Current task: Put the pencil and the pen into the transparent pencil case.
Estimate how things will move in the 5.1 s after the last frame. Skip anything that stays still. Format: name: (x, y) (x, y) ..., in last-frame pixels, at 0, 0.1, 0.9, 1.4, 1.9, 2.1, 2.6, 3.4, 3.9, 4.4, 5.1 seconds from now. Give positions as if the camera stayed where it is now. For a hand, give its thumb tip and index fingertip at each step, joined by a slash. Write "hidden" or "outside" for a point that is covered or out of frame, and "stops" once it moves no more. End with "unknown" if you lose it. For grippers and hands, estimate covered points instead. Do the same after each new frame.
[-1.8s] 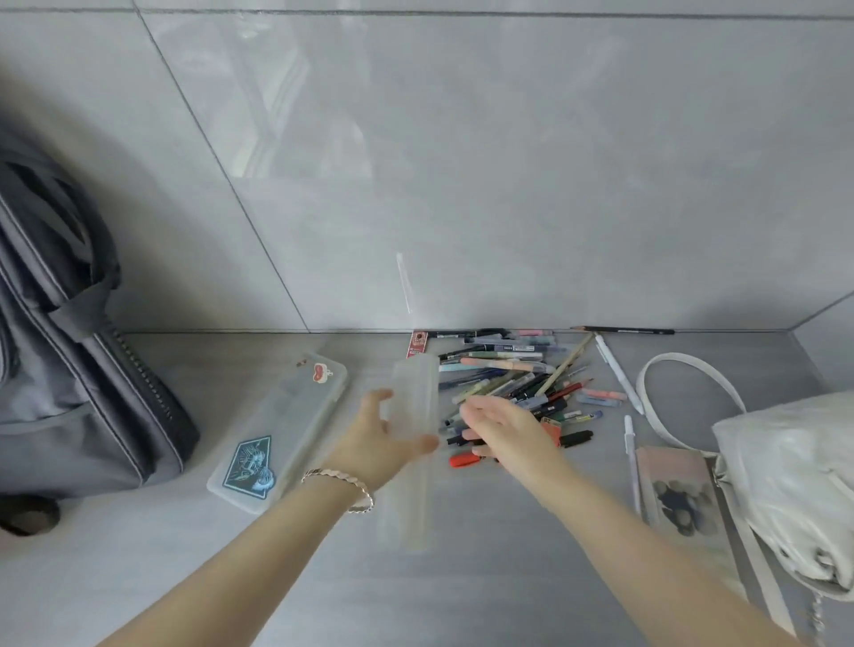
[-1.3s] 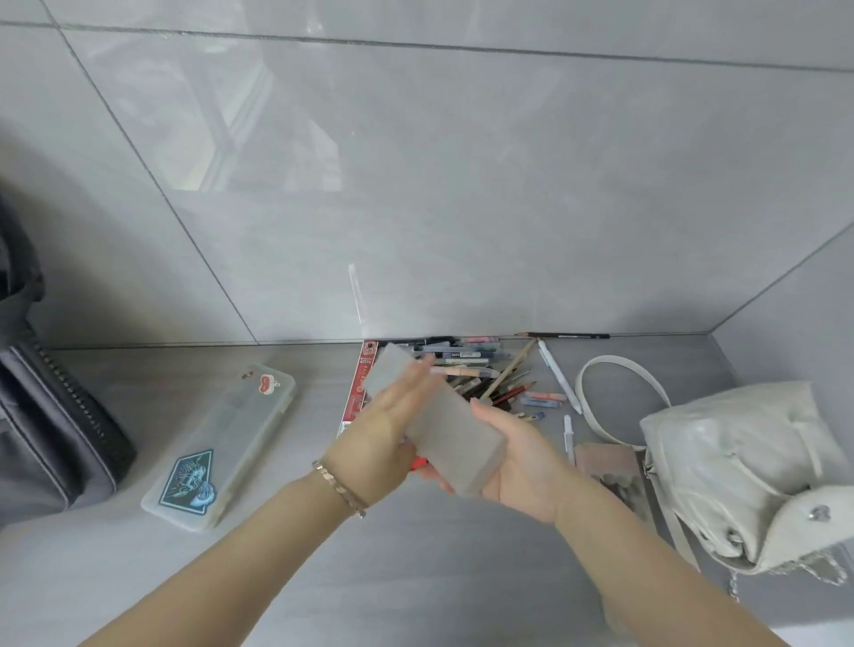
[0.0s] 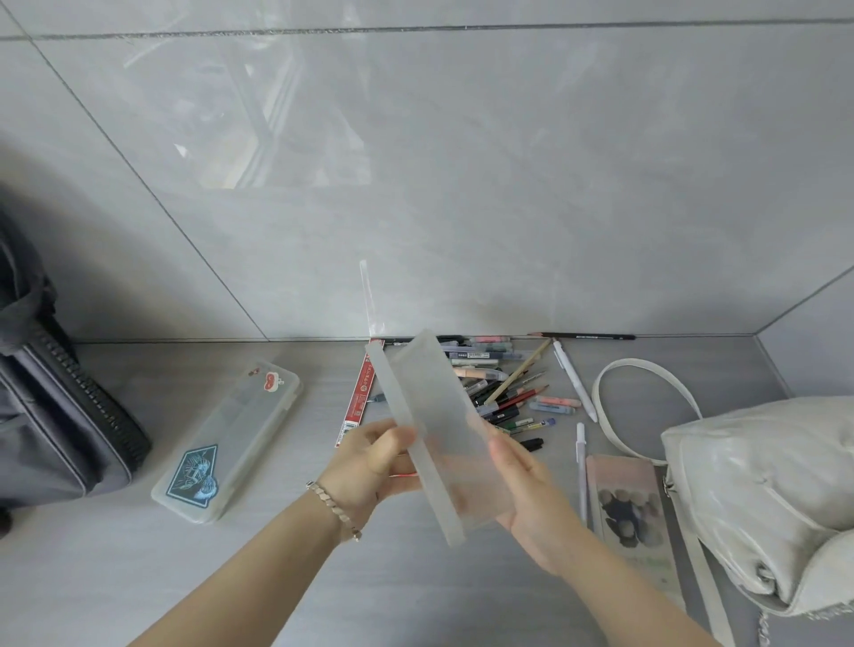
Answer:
small frosted pencil case: (438, 434) (432, 438) (421, 428) (421, 409) (443, 385) (459, 385) (447, 390) (422, 400) (437, 394) (437, 400) (425, 408)
natural wood pencil: (518, 371) (518, 371) (491, 376) (468, 380) (451, 387) (459, 382) (448, 388) (425, 399) (438, 400) (432, 416) (411, 420)
long black pencil: (583, 336) (583, 336) (583, 336) (583, 336) (583, 336) (583, 336) (592, 350) (529, 392) (453, 385) (450, 356) (418, 413)
short black pencil: hidden hidden hidden hidden hidden hidden hidden hidden (462, 428) (454, 427) (443, 426)
left hand: (429, 430)/(439, 432) (413, 452)/(431, 430) (410, 436)/(397, 445) (439, 395)/(408, 419) (446, 391)/(478, 403) (462, 393)/(462, 404) (446, 387)/(438, 395) (420, 399)/(412, 409) (437, 397)/(429, 407) (447, 396)/(434, 416) (426, 393)/(404, 410)
right hand: (485, 439)/(455, 415) (482, 431)/(459, 411) (508, 346)/(532, 343) (464, 381)/(466, 359) (469, 412)/(462, 408) (510, 362)/(498, 357) (598, 350)/(585, 340) (509, 377)/(512, 379) (439, 399)/(452, 390) (442, 384)/(432, 357) (521, 394)/(512, 374)

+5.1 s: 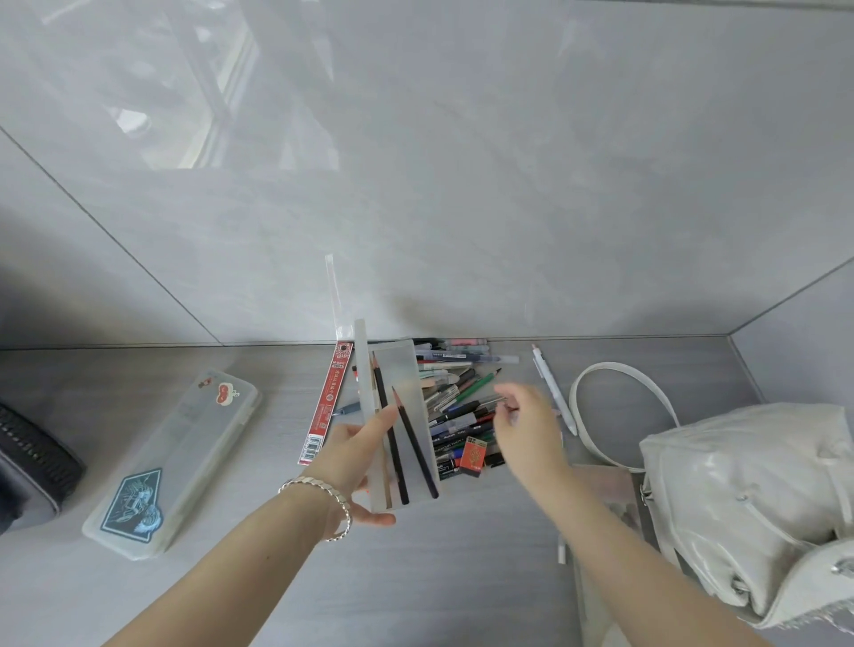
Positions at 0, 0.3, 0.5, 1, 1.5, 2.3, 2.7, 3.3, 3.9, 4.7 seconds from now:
small frosted pencil case: (396, 424) (402, 429) (393, 424) (385, 430) (375, 433) (403, 443) (393, 443) (360, 445) (328, 445) (323, 445)
natural wood pencil: (382, 440) (386, 444) (379, 441) (368, 441) (356, 445) (398, 457) (375, 456) (344, 455) (323, 451) (317, 451)
long black pencil: (390, 430) (394, 436) (386, 429) (375, 435) (361, 442) (402, 460) (395, 408) (349, 454) (325, 449) (317, 452)
short black pencil: (416, 444) (419, 453) (412, 446) (403, 453) (392, 458) (421, 469) (400, 467) (372, 465) (341, 462) (336, 462)
bunch of red and dark pencils: (467, 428) (467, 428) (464, 429) (452, 435) (484, 420) (428, 443) (407, 452) (382, 464) (353, 461) (345, 462)
black unsharpened pencil: hidden hidden hidden hidden hidden hidden hidden (432, 471) (401, 483) (462, 416)
left hand: (397, 411)/(375, 426) (403, 420)/(380, 437) (395, 415)/(372, 433) (382, 423)/(363, 441) (371, 425)/(352, 441) (404, 424)/(387, 448) (394, 423)/(401, 461) (352, 427)/(337, 449) (317, 426)/(305, 449) (310, 425)/(301, 447)
right hand: (499, 405)/(490, 383) (498, 412)/(504, 413) (472, 399)/(480, 407) (460, 405)/(473, 417) (505, 377)/(504, 393) (399, 379)/(417, 378) (386, 441)/(392, 424) (473, 435)/(465, 441) (451, 449)/(431, 442) (477, 449)/(463, 434)

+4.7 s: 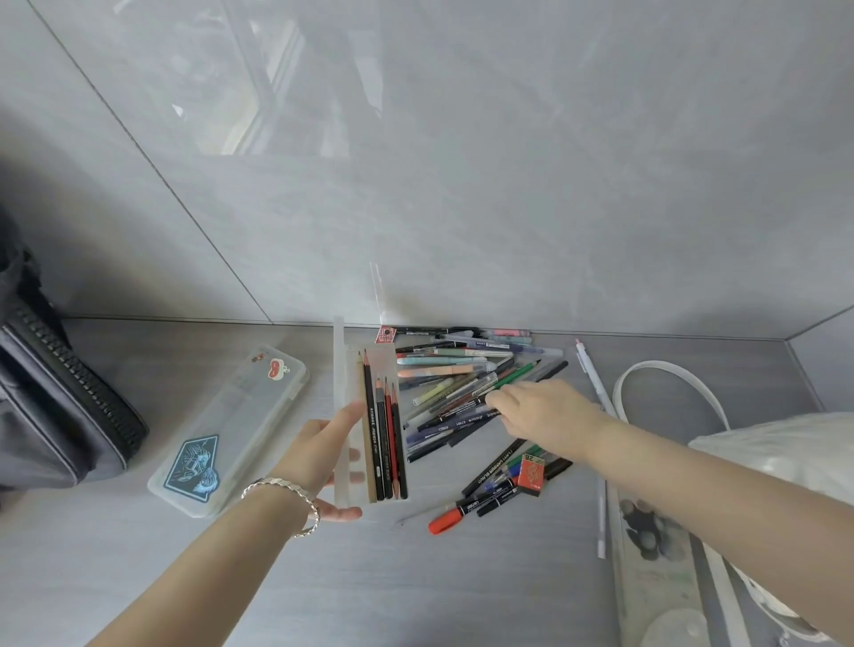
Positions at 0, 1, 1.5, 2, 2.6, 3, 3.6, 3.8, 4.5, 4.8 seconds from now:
small frosted pencil case: (372, 422) (415, 432) (418, 437) (425, 442) (387, 426) (383, 428) (370, 432) (352, 434) (393, 440) (412, 437)
natural wood pencil: (367, 427) (413, 443) (420, 448) (430, 406) (385, 430) (382, 433) (367, 438) (348, 439) (394, 447) (411, 447)
long black pencil: (374, 426) (421, 443) (428, 449) (437, 406) (393, 431) (389, 433) (374, 437) (356, 439) (402, 448) (419, 447)
short black pencil: (384, 439) (432, 458) hidden hidden (401, 444) (398, 449) (383, 454) (366, 455) hidden hidden
bunch of red and dark pencils: (395, 439) (443, 455) hidden hidden (411, 442) (408, 446) (394, 449) (375, 450) (418, 432) (425, 429)
black unsharpened pencil: (507, 404) (401, 438) (407, 448) (415, 451) (371, 428) (367, 433) (352, 438) (335, 440) (380, 449) (396, 447)
dark sharpened pencil: (447, 438) (458, 386) (411, 433) (421, 439) (379, 431) (375, 434) (360, 439) (343, 441) (388, 450) (405, 449)
short green pencil: hidden hidden (541, 450) (541, 450) (527, 452) (520, 454) (437, 435) (419, 443) (411, 491) (445, 444)
left hand: (363, 401)/(350, 423) (412, 406)/(398, 426) (426, 424)/(418, 441) (424, 424)/(417, 445) (378, 406)/(363, 419) (374, 409)/(360, 425) (360, 416)/(347, 434) (341, 418)/(327, 434) (387, 424)/(376, 441) (405, 423)/(393, 441)
right hand: (520, 437)/(508, 422) (483, 400)/(465, 380) (429, 476)/(398, 445) (412, 479)/(416, 443) (485, 433)/(468, 422) (545, 439)/(520, 438) (431, 439)/(435, 438) (436, 441)/(425, 430) (429, 514)/(400, 481) (433, 435)/(421, 421)

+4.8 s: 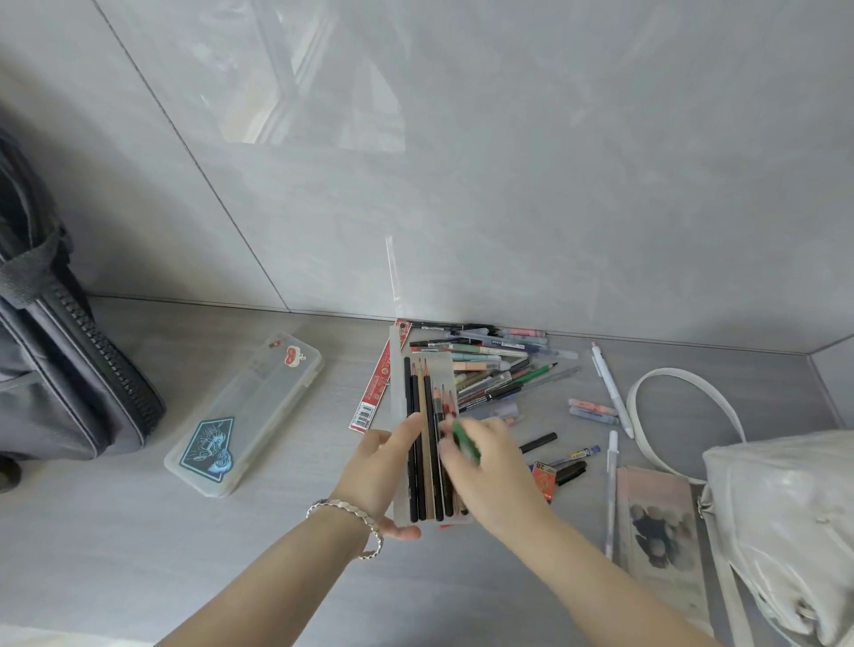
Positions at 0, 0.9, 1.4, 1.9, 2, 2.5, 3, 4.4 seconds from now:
small frosted pencil case: (427, 430) (430, 419) (431, 384) (404, 382) (403, 382) (385, 382) (379, 389) (399, 439)
natural wood pencil: (426, 440) (436, 425) (427, 389) (401, 388) (401, 388) (385, 389) (380, 396) hidden
long black pencil: (434, 440) (443, 425) (433, 389) (407, 388) (407, 388) (392, 389) (386, 397) hidden
bunch of red and dark pencils: (440, 423) (461, 418) (453, 402) (427, 398) (426, 398) (412, 402) (406, 409) (420, 461)
black unsharpened pencil: (411, 439) (421, 425) (413, 388) (388, 387) (387, 387) (373, 389) (367, 395) hidden
dark sharpened pencil: (419, 442) (428, 427) (420, 390) (395, 389) (395, 389) (379, 390) (373, 397) hidden
short green pencil: (463, 438) (462, 430) (454, 401) (430, 391) (430, 391) (411, 395) (404, 399) (417, 455)
long green pencil: (526, 378) (526, 378) (526, 378) (544, 401) (544, 403) hidden hidden (391, 467)
left hand: (421, 415)/(408, 433) (423, 393)/(421, 415) (427, 368)/(405, 384) (399, 367)/(381, 385) (397, 367)/(381, 384) (381, 366)/(367, 382) (375, 370)/(361, 384) (407, 435)/(371, 431)
right hand: (449, 429)/(436, 415) (443, 448)/(452, 413) (544, 365)/(538, 362) (536, 402)/(544, 393) (541, 403)/(548, 397) (527, 362)/(516, 333) (480, 386)/(479, 363) (424, 424)/(398, 426)

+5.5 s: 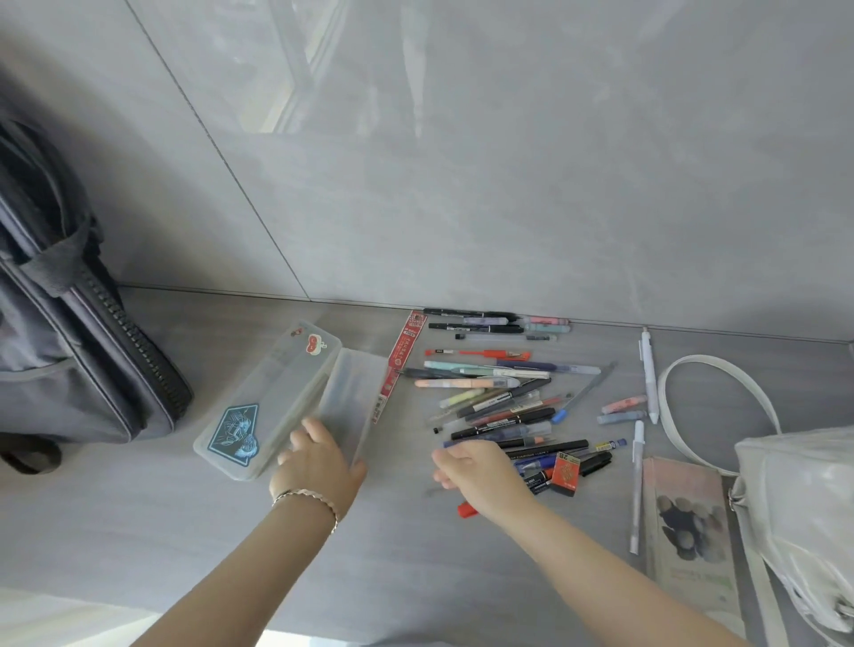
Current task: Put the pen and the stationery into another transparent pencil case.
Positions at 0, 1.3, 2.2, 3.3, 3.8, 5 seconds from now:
large clear pencil case with stickers: (268, 400) (454, 465) (480, 422) (485, 416) (490, 422) (423, 418)
white pen with pink tip: (649, 375) (649, 375) (649, 375) (645, 352) (494, 437) (423, 432)
slim white pen: (636, 487) (636, 487) (636, 487) hidden (503, 389) (415, 409)
left hand: (362, 452)/(305, 418) (486, 479)/(438, 386) (422, 397)/(446, 406) (438, 358)/(450, 388) (439, 370)/(450, 393) (372, 373)/(382, 406)
right hand: (440, 450)/(436, 480) (448, 438)/(443, 411) (581, 404)/(567, 370) (648, 369)/(657, 356) (486, 406)/(492, 416) (523, 380)/(522, 356)

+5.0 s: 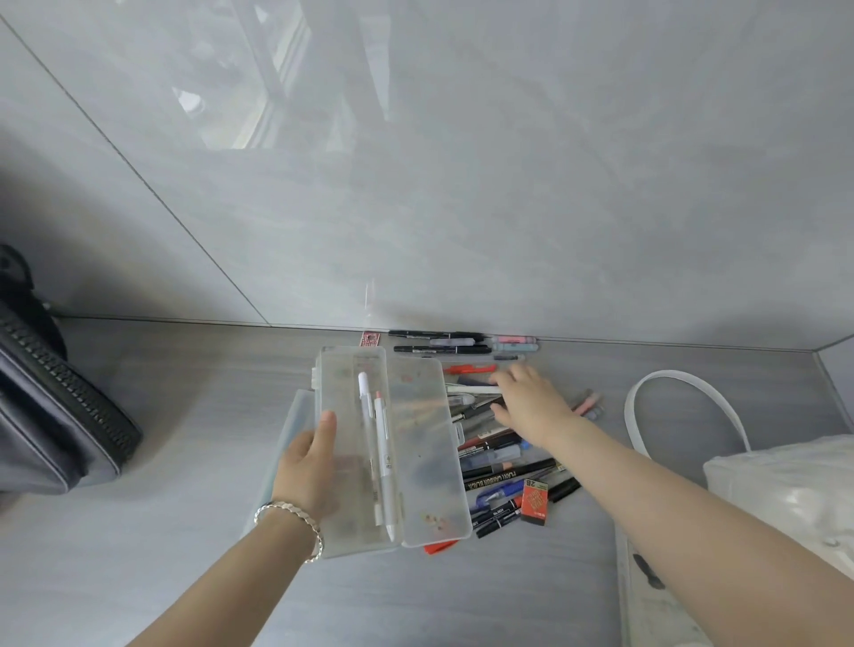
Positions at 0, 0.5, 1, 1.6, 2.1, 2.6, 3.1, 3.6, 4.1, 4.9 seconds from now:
large clear pencil case with stickers: (387, 450) (379, 457) (369, 463) (402, 474) (449, 495) (460, 503) (448, 493) (443, 489) (461, 507) (419, 479)
white pen with pink tip: (384, 467) (370, 475) (362, 486) (395, 500) (434, 532) (442, 536) (435, 526) (437, 533) (439, 581) (417, 507)
slim white pen: (371, 447) (356, 458) (344, 468) (380, 479) (422, 505) (431, 509) (424, 503) (421, 503) (423, 583) (408, 505)
light blue pen: hidden hidden (450, 380) (424, 459) (379, 466) (400, 488) (397, 479) (395, 479) (394, 505) (370, 504)
green and white pen: hidden hidden hidden (448, 474) (435, 462) (418, 519) (409, 513) (407, 514) (407, 543) (384, 500)
navy pen with clear cap: hidden (486, 369) (488, 388) (492, 424) (462, 387) (449, 354) (488, 452) (422, 511) (420, 560) (395, 500)
left hand: (328, 408)/(340, 441) (315, 414)/(330, 449) (309, 420)/(325, 458) (342, 419)/(355, 442) (403, 448)/(399, 481) (406, 446)/(405, 484) (387, 440)/(395, 474) (380, 438)/(396, 468) (369, 441)/(414, 458) (348, 423)/(374, 444)
right hand: (492, 402)/(491, 377) (488, 382)/(492, 365) (467, 386)/(466, 365) (466, 454)/(500, 463) (430, 435)/(451, 429) (436, 364)/(425, 371) (453, 434)/(438, 486) (391, 472)/(430, 416) (396, 447)/(416, 413) (493, 428)/(488, 406)

